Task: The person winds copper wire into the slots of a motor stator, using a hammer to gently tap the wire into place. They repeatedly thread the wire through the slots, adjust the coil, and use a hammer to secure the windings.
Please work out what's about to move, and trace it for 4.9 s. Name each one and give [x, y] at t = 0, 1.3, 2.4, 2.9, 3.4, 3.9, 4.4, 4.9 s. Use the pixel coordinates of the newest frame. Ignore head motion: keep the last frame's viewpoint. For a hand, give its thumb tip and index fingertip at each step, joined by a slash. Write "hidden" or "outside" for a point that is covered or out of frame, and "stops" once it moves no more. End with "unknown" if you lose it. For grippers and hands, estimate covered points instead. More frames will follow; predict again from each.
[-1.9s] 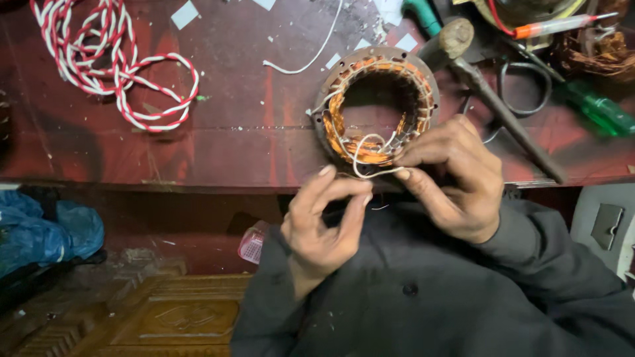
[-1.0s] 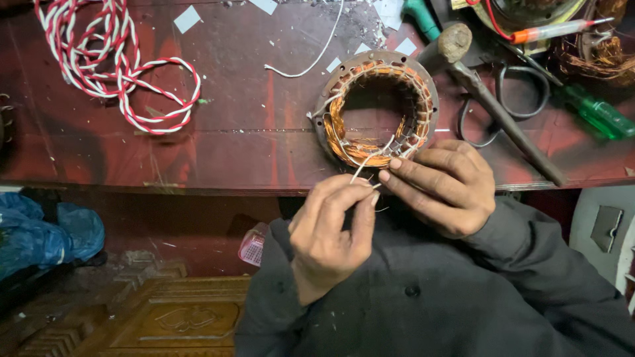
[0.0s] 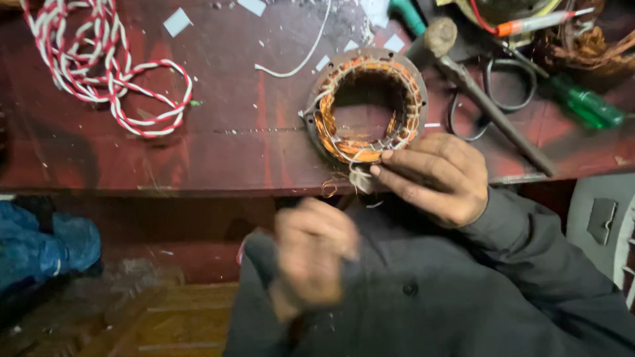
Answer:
motor stator with copper windings: [366, 108] [370, 111] [367, 110] [366, 114] [358, 111] [363, 117] [361, 115] [339, 109]
small mallet hammer: [467, 83] [467, 83] [467, 83] [467, 83] [467, 83] [467, 83] [474, 89] [518, 142]
white binding string: [357, 178] [376, 161] [359, 160] [356, 163] [340, 175] [333, 173] [330, 146] [346, 154]
thin copper wire piece: hidden [313, 112] hidden hidden hidden [307, 204] hidden hidden
left hand: [344, 234]/[340, 232] [305, 122]/[320, 135] [266, 105]/[279, 130] [269, 110]/[278, 133] [240, 149]/[254, 179] [285, 170]/[286, 155] [344, 170]/[333, 148] [372, 156]/[350, 149]
right hand: [394, 181]/[379, 166] [396, 179]/[390, 148] [364, 188]/[380, 168] [364, 183]/[378, 170] [364, 175]/[379, 167] [365, 181]/[379, 163] [481, 113]/[495, 86] [500, 155]/[514, 107]

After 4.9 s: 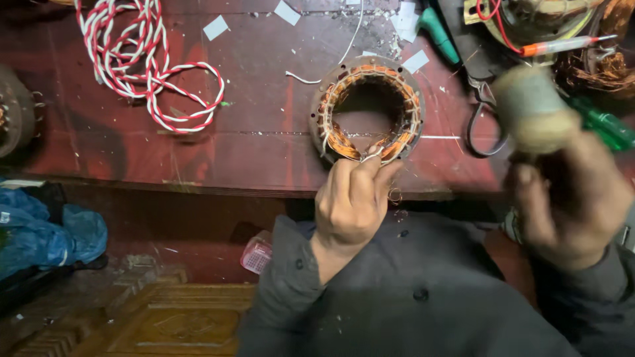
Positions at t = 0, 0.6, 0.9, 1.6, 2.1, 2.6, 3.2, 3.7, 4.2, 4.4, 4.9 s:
small mallet hammer: [544, 154] [501, 206] [488, 187] [481, 174] [452, 155] [413, 177] [427, 179] [419, 171] [448, 162] [491, 106] [471, 81]
white binding string: [370, 157] [376, 156] [375, 155] [371, 153] [340, 176] [344, 179] [339, 181] [341, 180] [344, 175] [345, 177] [367, 169]
left hand: [395, 160]/[375, 152] [397, 165]/[377, 165] [395, 164]/[375, 163] [383, 166]/[366, 163] [380, 175]/[308, 125] [388, 188]/[319, 134] [384, 192]/[317, 134] [385, 191]/[318, 135] [386, 183]/[322, 134] [378, 184]/[335, 149] [360, 177]/[357, 167]
right hand: [521, 167]/[538, 121] [467, 198]/[464, 171] [479, 199]/[486, 175] [481, 196]/[484, 160] [482, 193]/[467, 141] [479, 218]/[446, 172] [480, 230]/[437, 180] [479, 222]/[434, 172] [485, 209]/[451, 161] [491, 143]/[486, 97] [482, 121]/[466, 75]

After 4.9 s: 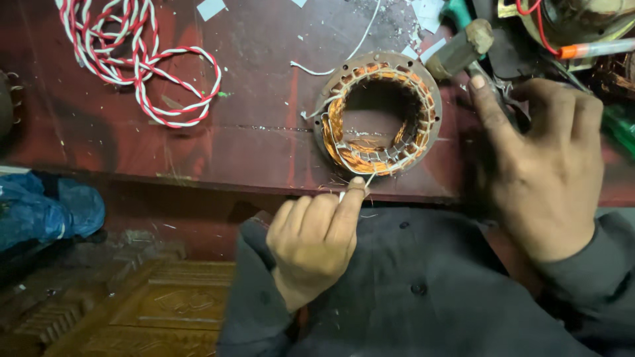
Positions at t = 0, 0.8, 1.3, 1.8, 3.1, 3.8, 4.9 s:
motor stator with copper windings: [378, 115] [379, 119] [380, 116] [378, 114] [396, 127] [377, 117] [380, 142]
small mallet hammer: [488, 89] [501, 103] stops
white binding string: [367, 182] [353, 150] [363, 185] [359, 159] [358, 171] [350, 159] [341, 191]
thin copper wire piece: hidden [357, 199] [329, 194] [328, 173] hidden hidden hidden
left hand: [359, 190]/[357, 180] [357, 163]/[363, 159] [358, 191]/[346, 198] [342, 159]/[339, 165] [359, 176]/[364, 154] [350, 167]/[337, 139] [343, 205]/[322, 191]
right hand: [496, 133]/[483, 83] [380, 187]/[378, 167] [382, 177]/[381, 162] [393, 178]/[383, 161] [384, 200]/[382, 162] [382, 182]/[360, 161] [369, 202]/[354, 170]

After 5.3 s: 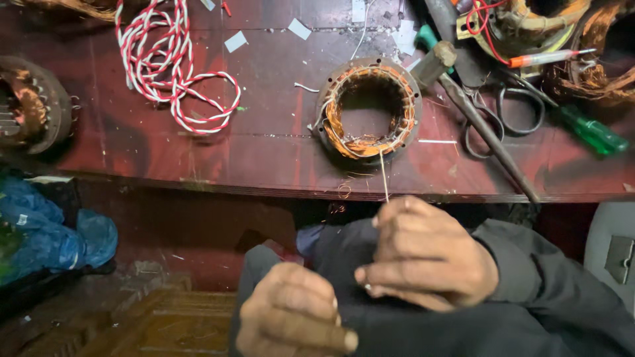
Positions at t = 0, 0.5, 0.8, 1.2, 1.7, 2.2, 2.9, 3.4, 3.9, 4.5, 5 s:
white binding string: [384, 178] [414, 188] [403, 179] [379, 164] [405, 162] [402, 162] [396, 162] [401, 157] [397, 159] [411, 173] [407, 169]
thin copper wire piece: hidden hidden hidden [351, 216] [356, 200] [411, 188] [415, 193] [408, 198] [343, 196] [380, 214] [405, 212]
left hand: [340, 340]/[331, 337] [383, 173]/[391, 149] [372, 175]/[378, 168] [379, 218]/[373, 213] [374, 201]/[388, 179] [409, 211]/[426, 184] [373, 202]/[405, 226] [377, 192]/[383, 172] [389, 199]/[388, 191] [386, 226]/[394, 216] [393, 218]/[405, 208]
right hand: [375, 290]/[362, 275] [434, 247]/[412, 246] [441, 197]/[440, 189] [380, 193]/[372, 180] [452, 206]/[446, 194] [439, 204]/[460, 164] [426, 199]/[413, 183] [449, 189]/[429, 183] [438, 204]/[416, 184] [454, 215]/[446, 196] [435, 219]/[435, 202]

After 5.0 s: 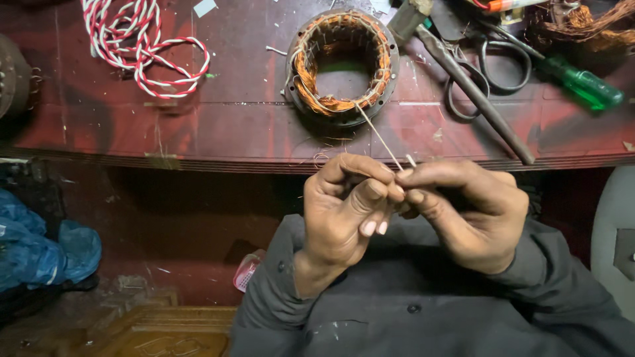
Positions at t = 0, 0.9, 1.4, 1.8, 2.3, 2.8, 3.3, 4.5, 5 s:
white binding string: [381, 139] [382, 142] [378, 140] [378, 139] [382, 144] [382, 144] [378, 148] [380, 157] [369, 147]
thin copper wire piece: [382, 182] [362, 184] [368, 188] [349, 191] [388, 203] [379, 210] [365, 233] [351, 234] [338, 216]
left hand: [369, 186]/[382, 178] [387, 196]/[384, 186] [385, 191]/[380, 175] [380, 190]/[375, 175] [385, 201]/[379, 192] [382, 199]/[374, 189] [381, 200]/[366, 194] [380, 209]/[374, 204] [372, 212]/[370, 211]
right hand: [414, 188]/[413, 170] [404, 187]/[407, 173] [400, 185]/[403, 173] [400, 186]/[399, 174] [399, 197]/[398, 184] [397, 202]/[393, 186] [392, 207]/[391, 189] [396, 216]/[427, 194] [438, 166]/[437, 132]

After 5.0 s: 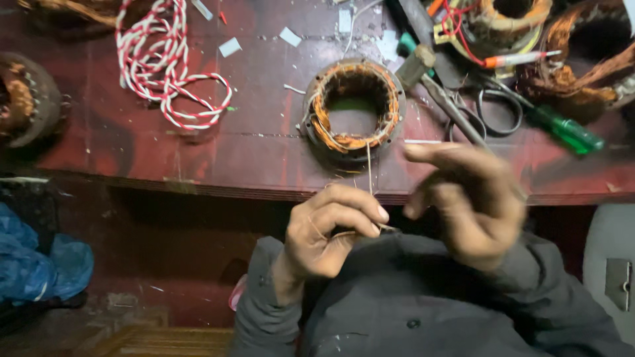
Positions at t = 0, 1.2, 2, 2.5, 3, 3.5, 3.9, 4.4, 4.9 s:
white binding string: [370, 174] [367, 138] [368, 150] [374, 146] [382, 154] [375, 131] [387, 156] [384, 165] [369, 155]
thin copper wire piece: [342, 234] [343, 156] [349, 173] [336, 179] [375, 155] [381, 141] [372, 134] [395, 119] [372, 139]
left hand: [372, 231]/[371, 230] [356, 148]/[355, 121] [371, 160]/[361, 143] [369, 165]/[361, 148] [373, 162]/[364, 146] [368, 149]/[359, 129] [359, 147]/[352, 141] [367, 171]/[359, 162] [356, 156]/[354, 144]
right hand: [431, 192]/[429, 163] [388, 151]/[379, 126] [382, 152]/[384, 134] [400, 145]/[397, 131] [402, 157]/[404, 154] [403, 152]/[401, 145] [401, 166]/[390, 149] [402, 143]/[389, 150] [388, 148]/[383, 138]

